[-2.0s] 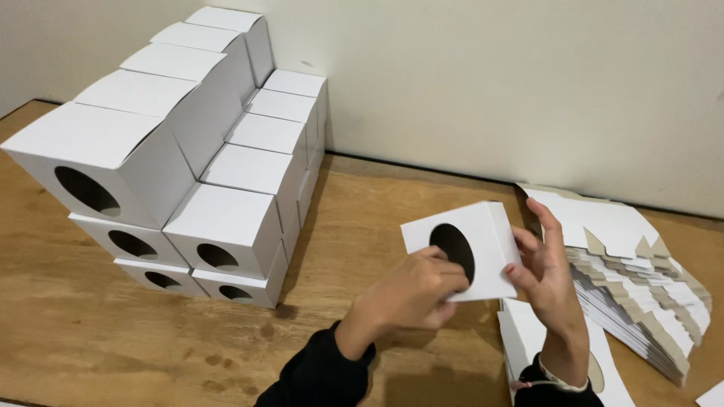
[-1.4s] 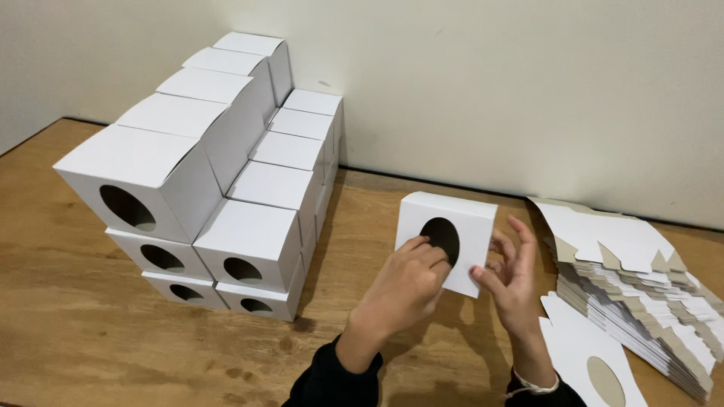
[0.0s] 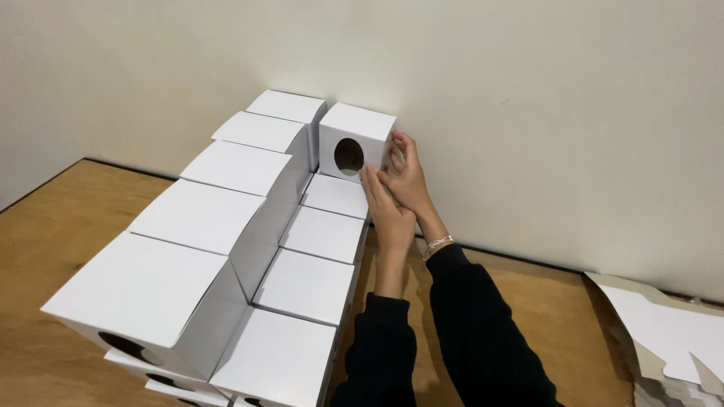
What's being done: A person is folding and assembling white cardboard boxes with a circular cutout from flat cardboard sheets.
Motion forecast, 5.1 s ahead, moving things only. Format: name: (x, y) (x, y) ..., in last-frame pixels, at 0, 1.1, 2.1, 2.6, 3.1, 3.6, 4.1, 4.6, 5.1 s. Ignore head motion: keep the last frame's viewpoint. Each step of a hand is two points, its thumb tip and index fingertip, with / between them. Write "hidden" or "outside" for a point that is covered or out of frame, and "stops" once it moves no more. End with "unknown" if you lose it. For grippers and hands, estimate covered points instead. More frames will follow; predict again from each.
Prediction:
left hand: (396, 210)/(369, 166) outside/(557, 381) outside outside outside outside outside/(554, 381) (523, 406)/(512, 390) (466, 354)/(472, 366)
right hand: (372, 173)/(394, 129) (597, 398)/(599, 383) outside outside outside outside/(577, 381) outside/(533, 367) (599, 396)/(611, 369) (635, 374)/(610, 383)

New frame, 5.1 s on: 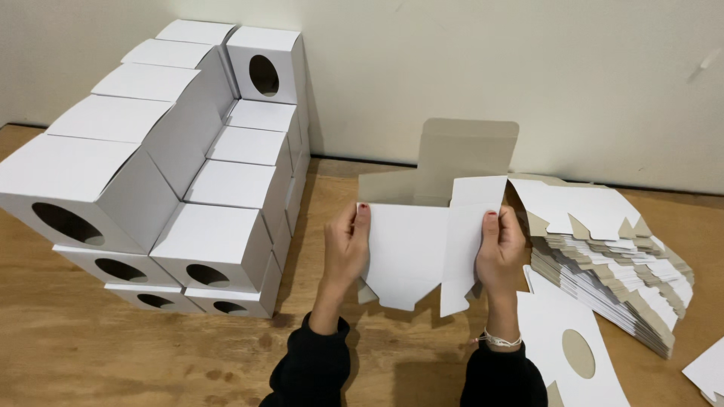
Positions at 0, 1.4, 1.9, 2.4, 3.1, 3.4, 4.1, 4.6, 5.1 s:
white cardboard box blank with round cutout: (432, 232) (449, 232) (447, 255) (429, 228) (408, 219) (398, 217) (400, 217) (411, 225) (408, 230)
left hand: (361, 206)/(374, 223) (369, 212)/(374, 236) (395, 293)/(414, 233) (429, 285)/(415, 201) (410, 270)/(401, 193) (404, 259)/(393, 188) (410, 264)/(399, 191) (413, 274)/(422, 207) (409, 275)/(423, 210)
right hand: (495, 211)/(482, 224) (527, 216)/(506, 235) (538, 229)/(514, 247) (501, 232)/(501, 218) (419, 236)/(427, 223) (412, 230)/(419, 215) (416, 232)/(415, 242) (427, 225)/(423, 232) (431, 223)/(426, 242)

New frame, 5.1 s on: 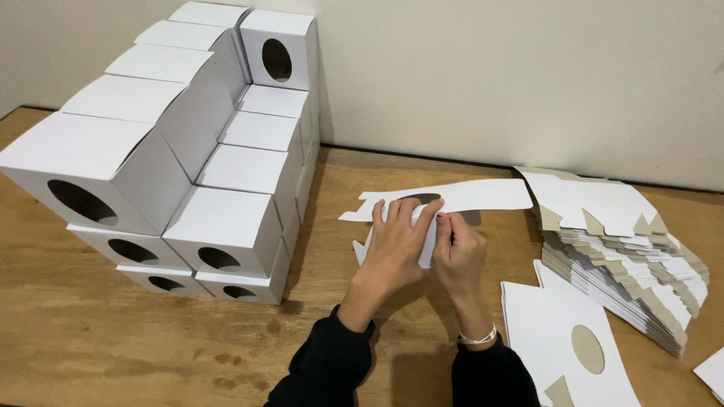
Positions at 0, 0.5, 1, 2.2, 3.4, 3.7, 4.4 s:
white cardboard box blank with round cutout: (421, 222) (430, 216) (425, 210) (441, 221) (423, 213) (426, 217) (415, 225)
left hand: (420, 267)/(437, 201) (434, 262)/(433, 189) (430, 256)/(422, 181) (442, 264)/(447, 212) (427, 249)/(396, 170) (421, 246)/(420, 190) (417, 245)/(448, 204)
right hand: (444, 215)/(438, 234) (434, 220)/(439, 224) (429, 229)/(437, 224) (448, 216)/(448, 239) (500, 213)/(557, 188) (506, 238)/(506, 226) (452, 215)/(444, 215)

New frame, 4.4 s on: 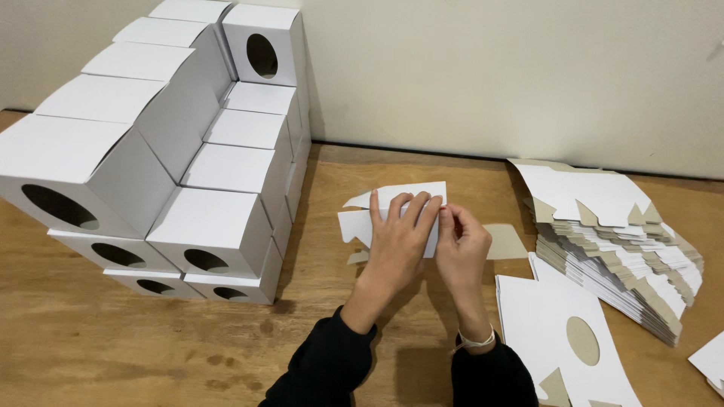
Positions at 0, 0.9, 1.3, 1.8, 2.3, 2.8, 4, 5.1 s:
white cardboard box blank with round cutout: (407, 220) (402, 222) (398, 221) (396, 224) (430, 225) (421, 241) (415, 243) (408, 235)
left hand: (410, 240)/(439, 198) (404, 251)/(424, 191) (397, 244)/(420, 186) (393, 242)/(421, 186) (423, 248)/(386, 164) (403, 279)/(405, 183) (402, 273)/(403, 186) (391, 265)/(389, 179)
right hand: (444, 209)/(437, 209) (440, 243)/(436, 219) (434, 250)/(444, 212) (430, 253)/(441, 237) (456, 231)/(484, 194) (479, 225)/(504, 201) (471, 227)/(477, 216) (486, 220)/(485, 221)

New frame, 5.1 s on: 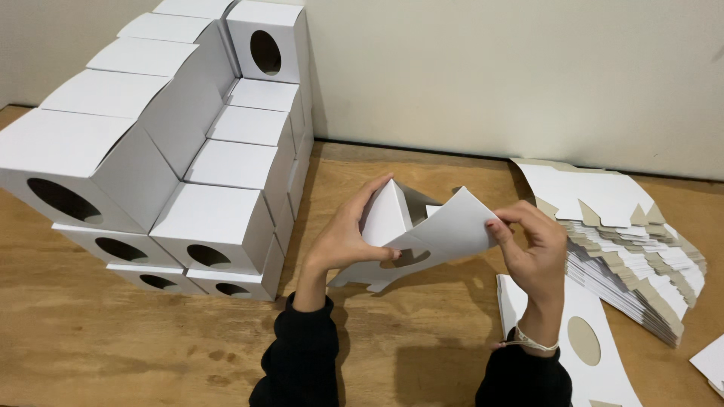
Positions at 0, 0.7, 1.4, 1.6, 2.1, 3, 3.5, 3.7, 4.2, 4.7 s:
white cardboard box blank with round cutout: (409, 232) (412, 240) (416, 242) (412, 237) (405, 220) (407, 220) (403, 221) (403, 228) (406, 245) (408, 250)
left hand: (393, 261)/(391, 176) (393, 269)/(395, 180) (401, 276)/(408, 188) (397, 275)/(404, 185) (395, 237)/(369, 161) (403, 267)/(394, 172) (401, 266)/(391, 173) (398, 267)/(389, 175) (426, 247)/(434, 218) (425, 247)/(420, 221)
right hand: (488, 217)/(487, 218) (497, 237)/(500, 216) (477, 230)/(465, 235) (489, 231)/(474, 211) (441, 232)/(481, 192) (427, 250)/(426, 198) (426, 245)/(423, 194) (415, 257)/(420, 195) (422, 240)/(434, 194) (422, 241)/(420, 218)

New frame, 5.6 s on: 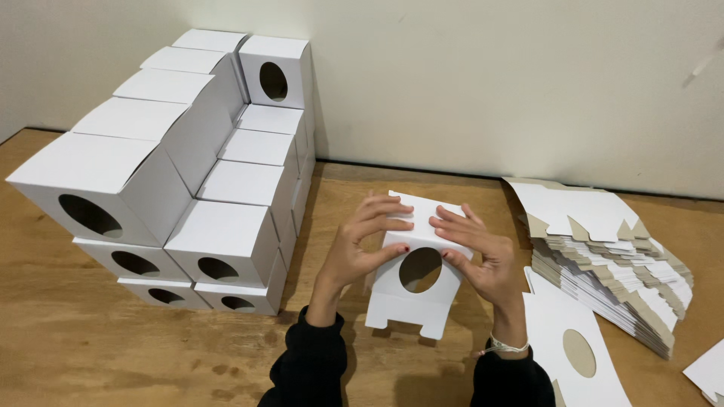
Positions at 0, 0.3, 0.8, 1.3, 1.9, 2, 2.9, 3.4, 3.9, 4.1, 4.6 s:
white cardboard box blank with round cutout: (421, 256) (418, 249) (419, 247) (427, 280) (427, 261) (428, 260) (425, 255) (425, 245) (423, 219) (411, 210) (416, 205)
left hand: (414, 250)/(412, 228) (412, 253)/(412, 236) (417, 277)/(402, 200) (422, 319)/(408, 226) (422, 296)/(400, 204) (421, 295)/(398, 202) (422, 295)/(405, 207) (395, 214)/(406, 197) (384, 200)/(363, 179) (372, 188)/(378, 185) (418, 251)/(385, 181)
right hand: (438, 254)/(434, 234) (435, 257)/(432, 239) (446, 234)/(445, 210) (443, 248)/(446, 231) (432, 232)/(428, 217) (434, 231)/(431, 218) (430, 227)/(431, 194) (443, 214)/(435, 212) (455, 228)/(445, 213) (418, 255)/(414, 240) (440, 238)/(461, 205)

